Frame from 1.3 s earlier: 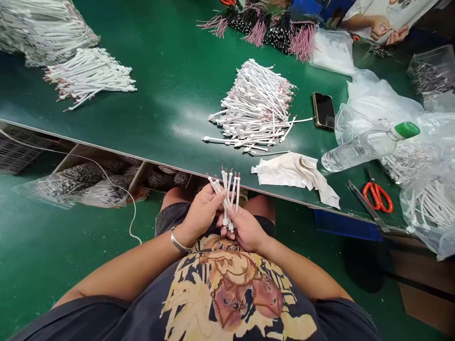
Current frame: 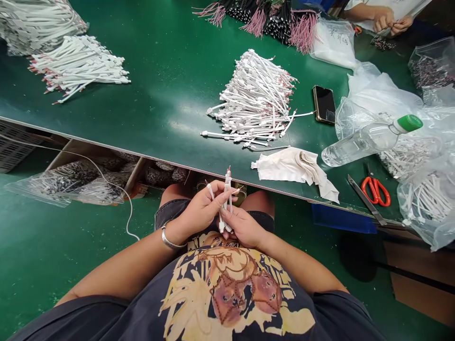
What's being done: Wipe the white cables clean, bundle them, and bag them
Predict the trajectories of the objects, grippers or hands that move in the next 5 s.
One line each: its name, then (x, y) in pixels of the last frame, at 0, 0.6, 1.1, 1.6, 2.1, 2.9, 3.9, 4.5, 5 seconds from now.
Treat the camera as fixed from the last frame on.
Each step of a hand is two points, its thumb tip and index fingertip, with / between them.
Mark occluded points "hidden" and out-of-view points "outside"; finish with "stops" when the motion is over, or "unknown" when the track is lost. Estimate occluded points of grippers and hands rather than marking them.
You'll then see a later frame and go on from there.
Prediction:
bunch of white cables: (226, 201) (212, 216) (211, 219) (208, 218) (208, 219) (208, 218) (207, 214) (204, 219) (205, 220)
left hand: (232, 193)/(233, 193) (229, 196)/(228, 198) (230, 198)/(226, 202) (229, 197)/(221, 204) (229, 197)/(221, 203) (225, 197)/(220, 203) (221, 195)/(218, 199) (222, 196)/(216, 204) (224, 197)/(223, 202)
right hand: (222, 209)/(222, 224) (243, 197)/(240, 191) (237, 195)/(233, 196) (233, 195)/(229, 197) (234, 195)/(229, 197) (233, 199)/(227, 195) (229, 201)/(224, 196) (229, 199)/(224, 198) (231, 192)/(229, 197)

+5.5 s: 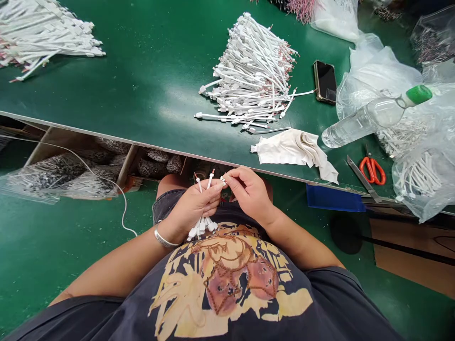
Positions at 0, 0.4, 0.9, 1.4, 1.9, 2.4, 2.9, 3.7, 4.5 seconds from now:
bunch of white cables: (205, 205) (205, 200) (204, 200) (206, 196) (218, 198) (212, 204) (215, 204) (210, 210) (210, 213)
red-handled scissors: (370, 168) (370, 168) (370, 168) (370, 168) (368, 160) (379, 157) (331, 198) (251, 199) (252, 200)
left hand: (225, 186)/(222, 192) (221, 187)/(220, 190) (218, 185)/(218, 190) (222, 179)/(217, 187) (236, 179)/(229, 188) (227, 182)/(227, 188) (232, 185)/(231, 190) (231, 190)/(229, 197) (232, 191)/(229, 199)
right hand: (230, 178)/(225, 183) (228, 190)/(223, 189) (230, 188)/(224, 191) (277, 179)/(271, 179) (372, 168)/(371, 166) (377, 159)/(384, 158) (310, 193)/(330, 181) (246, 207)/(250, 191) (244, 205)/(248, 195)

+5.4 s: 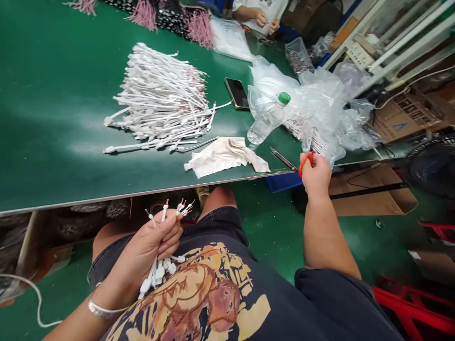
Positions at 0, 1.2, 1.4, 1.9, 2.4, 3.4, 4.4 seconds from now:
bunch of white cables: (164, 242) (153, 252) (148, 246) (159, 228) (129, 225) (143, 229) (146, 228)
red-handled scissors: (307, 161) (289, 150) stops
left hand: (179, 215)/(179, 226) (172, 221)/(175, 226) (162, 221)/(162, 202) (163, 212)/(174, 209) (137, 212)/(144, 205) (144, 215)/(155, 206) (145, 214)/(152, 204)
right hand: (301, 157)/(300, 159) (176, 216)/(177, 218) (179, 212)/(182, 217) (153, 259)/(162, 266) (175, 243)/(175, 230) (174, 238)/(175, 237) (181, 227)/(184, 233)

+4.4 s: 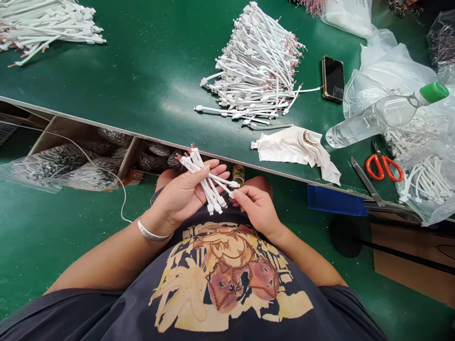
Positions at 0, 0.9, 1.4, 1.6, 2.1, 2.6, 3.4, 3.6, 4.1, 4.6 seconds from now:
bunch of white cables: (208, 180) (208, 180) (209, 177) (210, 177) (209, 177) (205, 164) (224, 153) (224, 157) (225, 161) (225, 163)
left hand: (210, 168)/(217, 162) (212, 168)/(220, 160) (211, 167)/(220, 158) (211, 166)/(220, 157) (210, 167)/(219, 158) (208, 152)/(218, 144) (221, 173)/(245, 161) (197, 176)/(207, 159) (227, 164)/(233, 175) (233, 168)/(235, 173)
right hand: (234, 193)/(232, 200) (231, 195)/(228, 200) (222, 203)/(217, 200) (220, 205)/(219, 208) (230, 193)/(227, 197) (223, 206)/(219, 212) (222, 181)/(210, 190) (223, 178)/(210, 181) (226, 173)/(213, 184) (224, 178)/(215, 194)

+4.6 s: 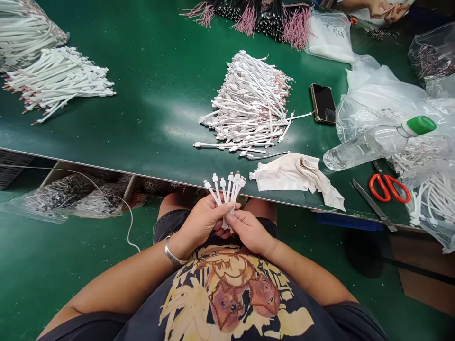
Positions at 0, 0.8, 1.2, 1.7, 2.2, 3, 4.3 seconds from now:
bunch of white cables: (226, 197) (223, 205) (221, 207) (222, 209) (222, 206) (222, 207) hidden
left hand: (234, 203)/(237, 206) (231, 204)/(229, 206) (229, 203)/(232, 201) (228, 204)/(231, 199) (231, 207)/(237, 206) (198, 235)/(211, 219) (238, 116)/(242, 118)
right hand: (225, 215)/(218, 229) (228, 215)/(215, 225) (227, 215)/(213, 229) (226, 222)/(217, 231) (220, 226)/(218, 234) (217, 233)/(212, 243) (220, 232)/(213, 231)

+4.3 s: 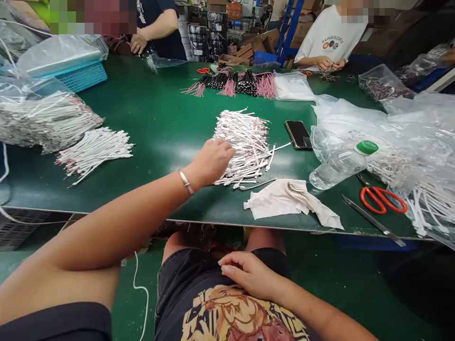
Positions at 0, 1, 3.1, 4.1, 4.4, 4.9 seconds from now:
bunch of white cables: hidden hidden (226, 214) (191, 178) (206, 175) (210, 181)
left hand: (228, 158)/(232, 159) (245, 138)/(254, 129) (246, 208)/(229, 218) (206, 170)/(211, 172) (216, 169)/(224, 165) (227, 186)/(227, 186)
right hand: (224, 269)/(218, 269) (248, 271)/(239, 269) (255, 192)/(241, 164) (268, 122)/(250, 133) (204, 152)/(194, 154) (198, 170)/(193, 174)

